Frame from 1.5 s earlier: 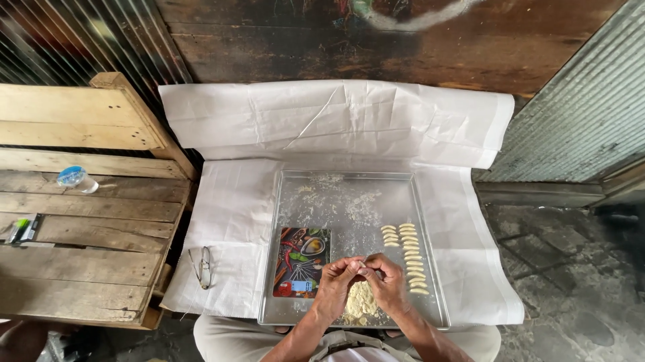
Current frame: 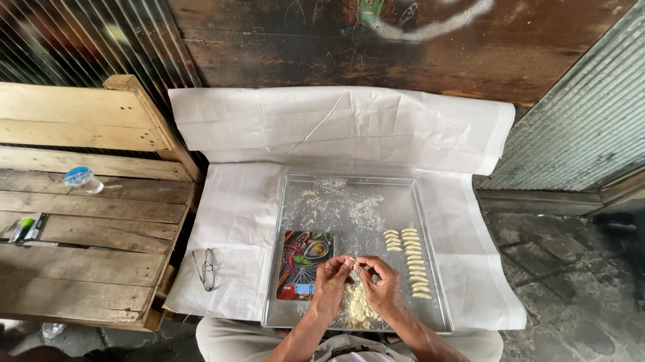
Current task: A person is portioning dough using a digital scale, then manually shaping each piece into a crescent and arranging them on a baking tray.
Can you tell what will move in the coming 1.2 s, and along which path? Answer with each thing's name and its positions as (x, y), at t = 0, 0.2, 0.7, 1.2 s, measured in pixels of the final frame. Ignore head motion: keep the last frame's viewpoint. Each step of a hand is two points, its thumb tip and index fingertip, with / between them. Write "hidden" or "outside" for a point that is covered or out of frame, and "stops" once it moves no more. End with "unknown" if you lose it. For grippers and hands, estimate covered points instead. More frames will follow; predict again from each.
small piece of dough: (354, 262) (356, 264) (356, 262) (367, 257)
right hand: (358, 266)/(357, 260) (361, 267)/(358, 264) (360, 265)/(356, 258) (369, 259)/(367, 257)

